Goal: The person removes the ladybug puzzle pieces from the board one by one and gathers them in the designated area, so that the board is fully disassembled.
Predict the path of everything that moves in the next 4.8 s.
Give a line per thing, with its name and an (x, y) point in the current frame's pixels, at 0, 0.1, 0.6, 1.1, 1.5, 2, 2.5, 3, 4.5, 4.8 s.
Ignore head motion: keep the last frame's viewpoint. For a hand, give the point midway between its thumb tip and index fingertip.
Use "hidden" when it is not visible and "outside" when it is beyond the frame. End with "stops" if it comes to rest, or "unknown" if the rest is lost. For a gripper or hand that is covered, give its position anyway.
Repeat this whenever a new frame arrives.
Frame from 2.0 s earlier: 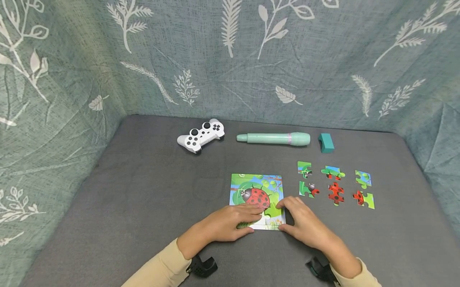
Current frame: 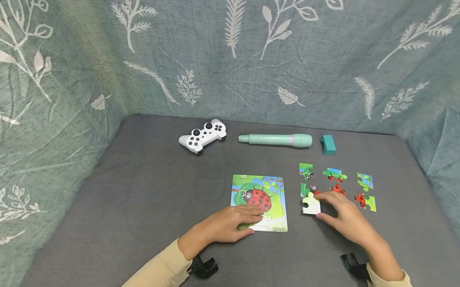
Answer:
green and white corner puzzle piece with grass: (311, 206) (322, 206) (369, 222) (370, 226) stops
green and white edge puzzle piece with two tabs: (258, 219) (258, 219) (258, 219) (258, 219) (258, 219) (258, 219) (258, 219) (257, 219) (293, 211) (317, 212)
right hand: (303, 204) (312, 205) (357, 218) (361, 222) (350, 211) (285, 204) (254, 213) (252, 216) (284, 208) (308, 211)

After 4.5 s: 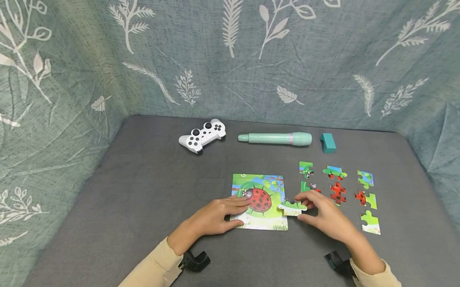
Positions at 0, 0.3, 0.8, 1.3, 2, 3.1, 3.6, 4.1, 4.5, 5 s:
green and white edge puzzle piece with two tabs: (293, 209) (317, 211) (341, 216) stops
green and white corner puzzle piece with flowers: (242, 217) (242, 217) (242, 217) (242, 217) (242, 217) (241, 215) (242, 214) (243, 213) (257, 209) (291, 207)
right hand: (285, 207) (308, 209) (331, 213) (329, 213) (278, 203) (237, 214) (236, 213) (237, 211) (252, 207) (284, 206)

